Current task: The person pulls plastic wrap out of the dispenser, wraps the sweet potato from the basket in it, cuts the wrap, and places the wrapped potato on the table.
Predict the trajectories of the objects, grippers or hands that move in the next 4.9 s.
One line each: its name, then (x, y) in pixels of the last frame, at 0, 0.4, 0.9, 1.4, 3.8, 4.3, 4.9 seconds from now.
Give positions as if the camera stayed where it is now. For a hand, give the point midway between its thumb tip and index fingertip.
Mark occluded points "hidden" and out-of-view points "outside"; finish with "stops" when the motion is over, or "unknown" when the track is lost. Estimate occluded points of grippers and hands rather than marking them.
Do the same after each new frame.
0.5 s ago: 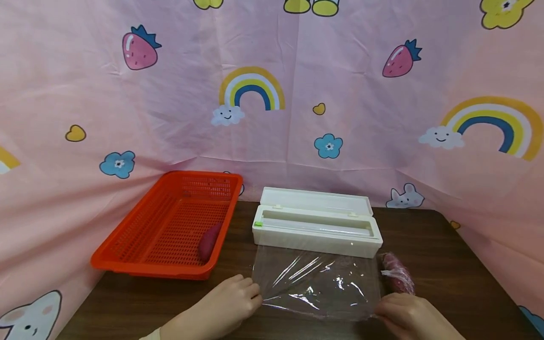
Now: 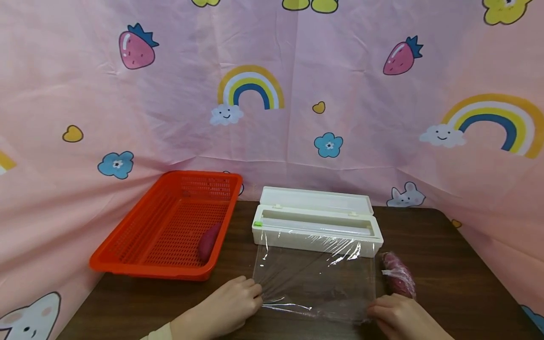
purple sweet potato: (208, 243) (208, 243) (208, 243) (208, 243) (201, 229) (211, 212) (273, 236)
left hand: (244, 304) (246, 306) (247, 293) (213, 207) (203, 218) (210, 201) (272, 237)

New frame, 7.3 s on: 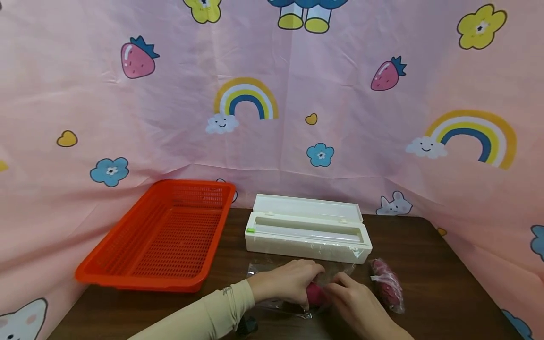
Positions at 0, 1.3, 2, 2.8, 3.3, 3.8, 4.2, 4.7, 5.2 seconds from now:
purple sweet potato: (314, 294) (300, 293) (301, 292) (302, 290) (305, 289) (306, 290) (302, 284) (303, 278) (301, 269)
clear plastic wrap sheet: (310, 283) (297, 282) (298, 279) (307, 273) (307, 272) (308, 271) (305, 268) (305, 265) (304, 264)
left hand: (307, 292) (246, 297) (243, 296) (287, 285) (285, 296) (286, 294) (288, 287) (291, 281) (289, 267)
right hand: (315, 292) (305, 294) (304, 293) (304, 292) (305, 289) (307, 294) (302, 288) (301, 275) (301, 269)

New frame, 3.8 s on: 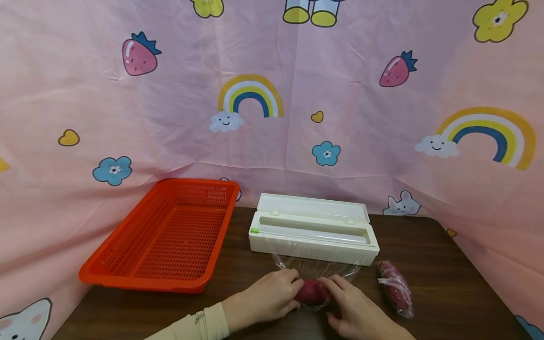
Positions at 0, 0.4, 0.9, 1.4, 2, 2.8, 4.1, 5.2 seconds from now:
purple sweet potato: (311, 292) (308, 286) (308, 280) (306, 270) (306, 267) (307, 263) (314, 263) (313, 264)
clear plastic wrap sheet: (314, 273) (311, 270) (311, 267) (309, 265) (307, 265) (307, 261) (322, 264) (319, 264)
left hand: (292, 296) (293, 289) (296, 283) (295, 269) (296, 263) (296, 263) (295, 262) (248, 231)
right hand: (313, 297) (307, 290) (306, 278) (306, 271) (301, 271) (301, 263) (354, 248) (356, 248)

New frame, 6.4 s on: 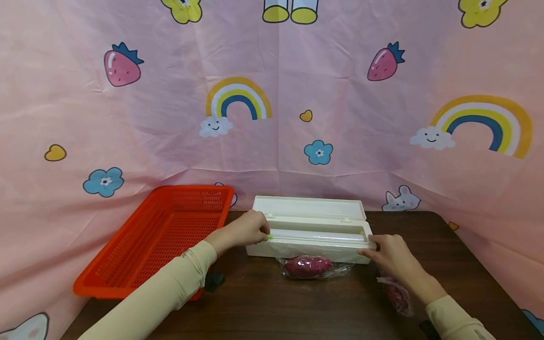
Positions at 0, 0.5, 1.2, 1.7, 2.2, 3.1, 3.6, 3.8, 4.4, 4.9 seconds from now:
green slide cutter: (269, 236) (273, 236) (279, 238) (282, 238) (288, 238) (305, 239) (308, 239) stops
left hand: (261, 240) (264, 240) (271, 240) (275, 241) (276, 241) (290, 240) (292, 238) (293, 240) (297, 241) (299, 242)

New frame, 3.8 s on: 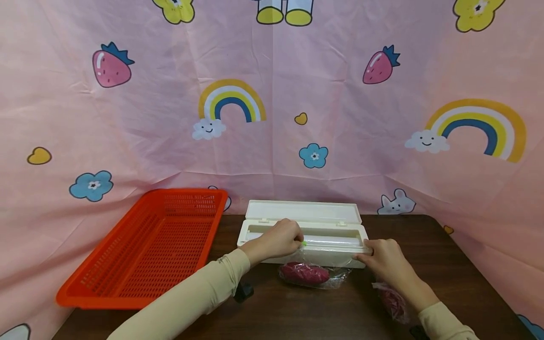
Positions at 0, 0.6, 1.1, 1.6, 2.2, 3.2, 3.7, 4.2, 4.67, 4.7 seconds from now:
green slide cutter: (303, 244) (305, 244) (306, 244) (309, 243) (326, 243) (340, 243) (343, 244) (365, 246) stops
left hand: (288, 245) (292, 246) (293, 247) (296, 246) (312, 247) (322, 245) (325, 244) (348, 247) stops

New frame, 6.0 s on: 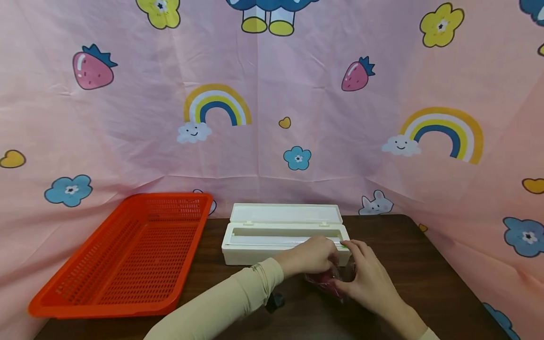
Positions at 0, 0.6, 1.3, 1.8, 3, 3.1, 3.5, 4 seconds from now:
purple sweet potato: (325, 280) (319, 280) (294, 290) (289, 295) (294, 297) (293, 297) (287, 298) (293, 291)
clear plastic wrap sheet: (328, 280) (321, 280) (284, 294) (279, 298) (288, 302) (288, 303) (281, 305) (289, 295)
left hand: (326, 265) (322, 265) (293, 279) (282, 300) (283, 305) (283, 307) (285, 281) (282, 289)
right hand: (328, 262) (316, 276) (298, 294) (292, 293) (291, 302) (291, 302) (292, 300) (290, 294)

